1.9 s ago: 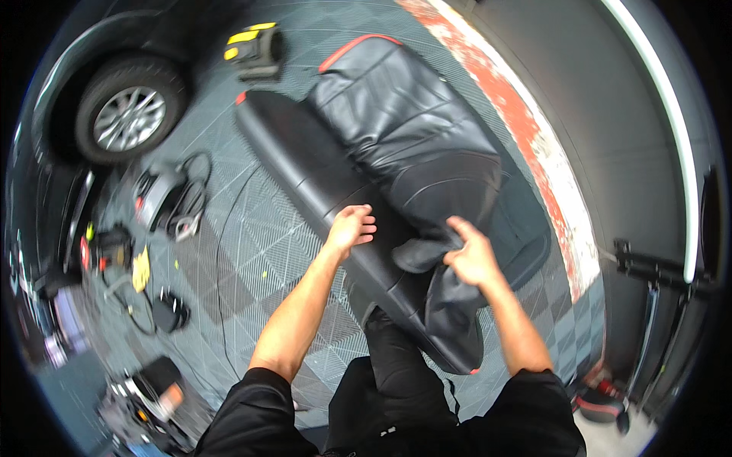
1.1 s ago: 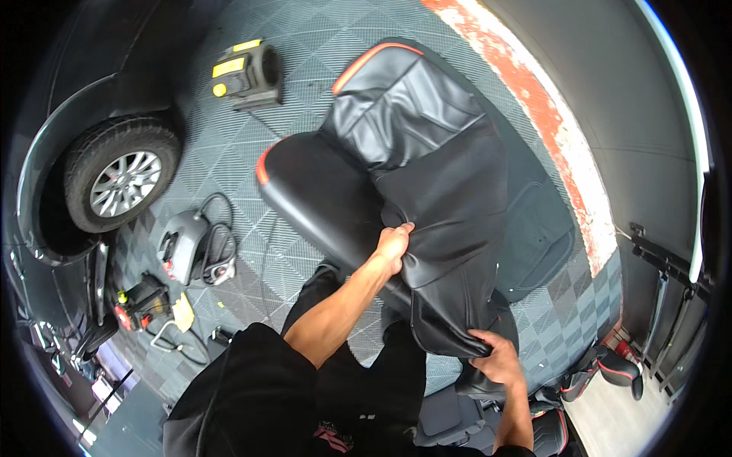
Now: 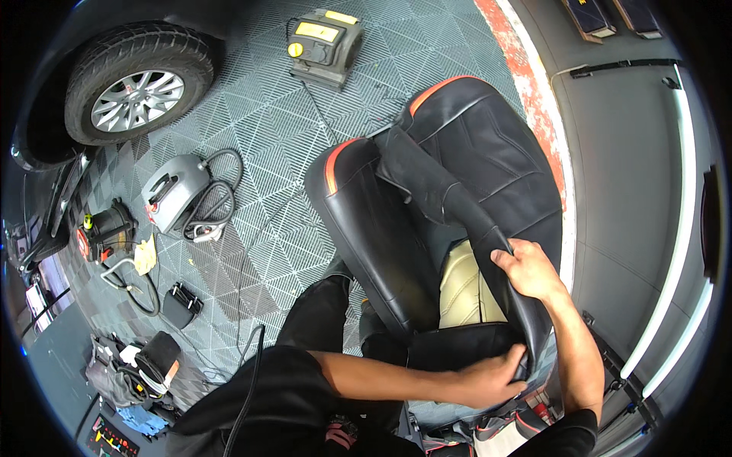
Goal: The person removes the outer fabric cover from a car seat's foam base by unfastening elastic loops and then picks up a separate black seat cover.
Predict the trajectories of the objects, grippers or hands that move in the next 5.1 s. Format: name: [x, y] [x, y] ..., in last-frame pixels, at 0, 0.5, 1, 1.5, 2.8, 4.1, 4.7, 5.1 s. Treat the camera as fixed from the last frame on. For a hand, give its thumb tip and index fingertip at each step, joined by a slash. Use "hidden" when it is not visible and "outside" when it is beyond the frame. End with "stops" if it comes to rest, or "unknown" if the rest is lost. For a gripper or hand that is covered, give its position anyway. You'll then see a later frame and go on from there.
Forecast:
black leather seat cover with red trim: [492, 200] [478, 201] [473, 177] [469, 158] [400, 182] [302, 217] [298, 214] [324, 305]
folding car bench seat: [406, 246] [411, 238] [398, 231] [387, 230] [419, 214] [382, 226] [387, 236] [409, 292]
left hand: [518, 382]/[516, 346] [365, 196]/[341, 164] [363, 179]/[339, 147] [351, 190]/[338, 158] [336, 182]/[327, 171] [353, 160]/[349, 166] [314, 108]/[309, 113] [258, 225]/[271, 221]
right hand: [500, 253]/[502, 255] [503, 253]/[511, 248] [462, 183]/[475, 178] [413, 120]/[421, 108] [373, 159]/[380, 162] [341, 240]/[364, 191] [356, 232]/[399, 194] [410, 281]/[448, 272]

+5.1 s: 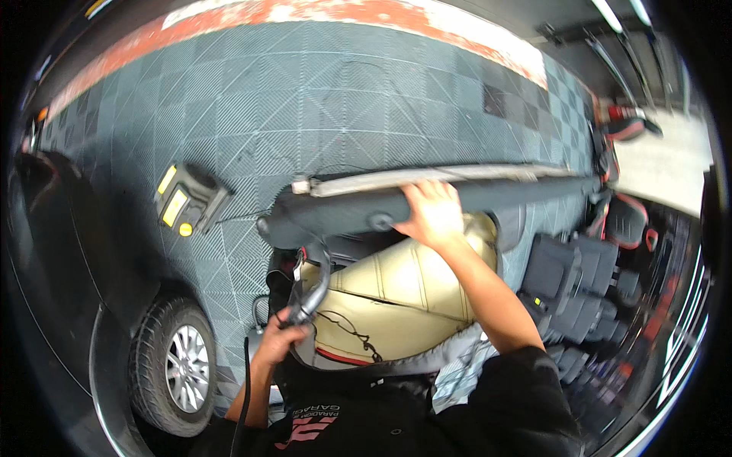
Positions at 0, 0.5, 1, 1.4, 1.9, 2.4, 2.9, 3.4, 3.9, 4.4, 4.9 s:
black leather seat cover with red trim: [389, 303] [458, 322] [435, 343] [398, 342] [410, 376] [423, 399] [450, 430] outside outside [581, 433] [575, 417]
folding car bench seat: [423, 211] [437, 198] [436, 201] [438, 222] [439, 234] [428, 235] [429, 253] stops
left hand: [305, 328]/[307, 316] [426, 404]/[421, 382] [419, 435]/[414, 424] outside outside/[411, 454] outside/[425, 450] outside outside outside outside [499, 394]/[490, 388]
right hand: [400, 224]/[406, 188] [483, 199]/[491, 164] [487, 199]/[496, 166] [483, 229]/[493, 203] [486, 248]/[492, 218] [465, 273]/[466, 258] [462, 348]/[457, 338] [475, 441]/[481, 438] [559, 437]/[561, 444] unknown

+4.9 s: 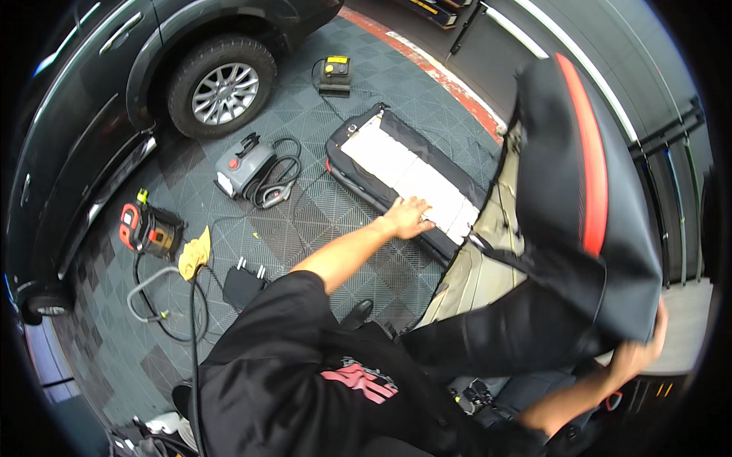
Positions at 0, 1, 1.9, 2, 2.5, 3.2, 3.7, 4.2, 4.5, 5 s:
black leather seat cover with red trim: [549, 251] [473, 238] [396, 275] [398, 278] [401, 304] [439, 290] [460, 301] [450, 257] [461, 259] [440, 278]
left hand: [430, 225]/[425, 206] [306, 218]/[325, 293] [468, 230]/[467, 220] [485, 229]/[477, 229] [562, 144]/[532, 207] [560, 134]/[534, 183] [516, 254]/[486, 270] [645, 292]/[621, 324] [648, 301]/[619, 333] [568, 128]/[556, 156]
right hand: [645, 308]/[658, 292] [525, 239]/[529, 226] [560, 213]/[553, 261] [600, 236]/[587, 283] [439, 254]/[429, 240] [516, 291]/[505, 313] [594, 273]/[578, 281] [429, 266]/[428, 249] [444, 209]/[436, 205] [517, 319]/[512, 337]

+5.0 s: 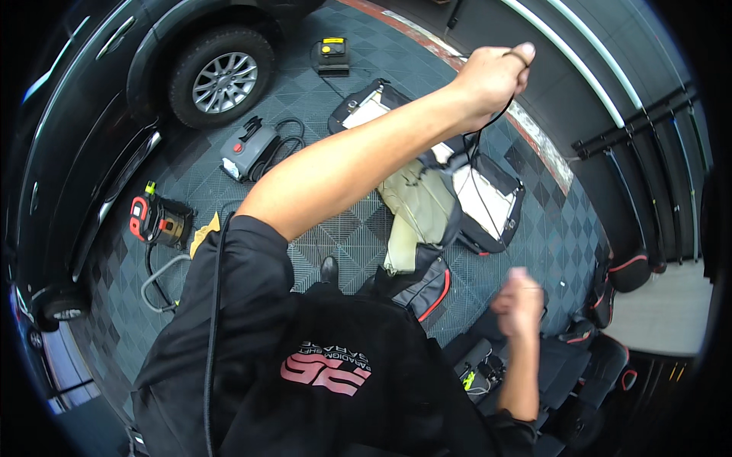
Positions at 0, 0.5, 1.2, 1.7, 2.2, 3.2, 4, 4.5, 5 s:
black leather seat cover with red trim: [421, 223] [403, 239] [425, 217] [383, 212] [433, 268] [442, 205] [555, 252] [609, 273] [616, 279]
left hand: [534, 56]/[526, 85] [511, 165]/[498, 196] [591, 106]/[586, 94] [513, 73]/[499, 102] [575, 158]/[576, 190] [253, 13]/[264, 42] [285, 152]/[279, 145] [673, 218]/[663, 213] [698, 221]/[696, 215]
right hand: [516, 272]/[513, 292] [695, 241]/[683, 219] [385, 136]/[374, 141] [575, 248]/[561, 273] unknown

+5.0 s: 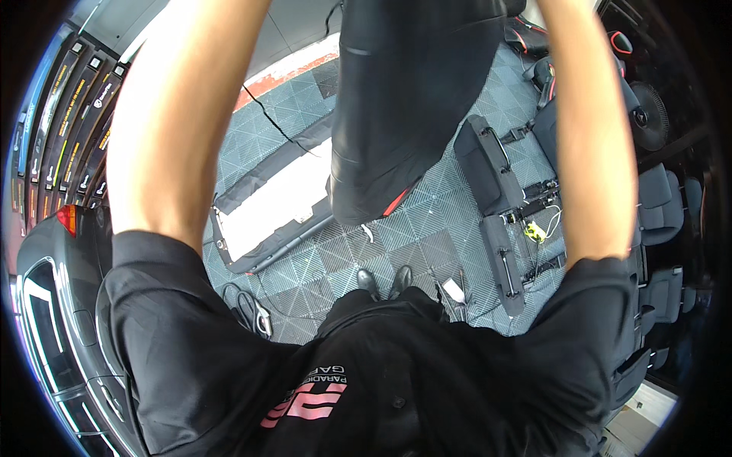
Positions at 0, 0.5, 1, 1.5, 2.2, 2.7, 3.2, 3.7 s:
black leather seat cover with red trim: [412, 80] [394, 67] [391, 67] [235, 61] [257, 6] [283, 17] [376, 16] outside
left hand: outside [231, 13]/[242, 5] [249, 118]/[257, 106] [234, 87]/[238, 73] [206, 22]/[203, 14] outside outside outside
right hand: outside [362, 209]/[362, 196] [266, 211]/[256, 251] [549, 276]/[536, 281] [377, 134]/[400, 107] [401, 82]/[423, 81] [516, 87]/[529, 89] [563, 58]/[575, 53]

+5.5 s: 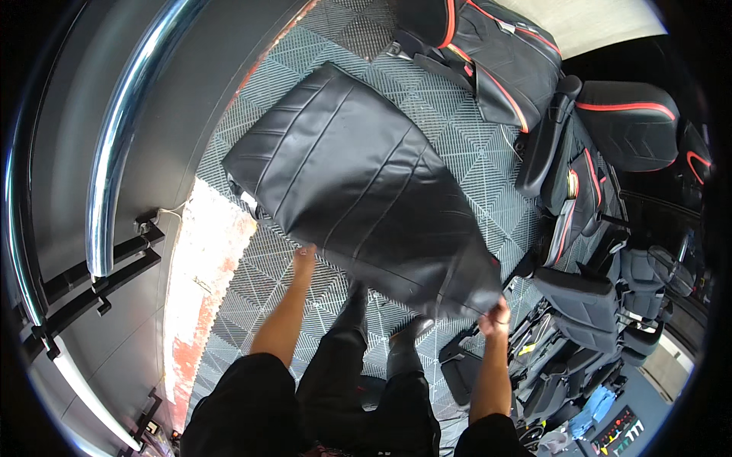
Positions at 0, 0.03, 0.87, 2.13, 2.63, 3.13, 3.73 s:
black leather seat cover with red trim: [360, 189] [354, 189] [385, 196] stops
left hand: [308, 241]/[304, 245] [318, 251]/[313, 255] [398, 323]/[392, 312] [394, 368]/[382, 360] [379, 392]/[376, 388] [342, 405]/[343, 404] [287, 432]/[288, 425]
right hand: [500, 294]/[492, 291] [493, 288]/[485, 285] [488, 343]/[490, 340] [498, 401]/[494, 399] [562, 339]/[557, 333] [532, 347]/[529, 338] [454, 362]/[452, 360]

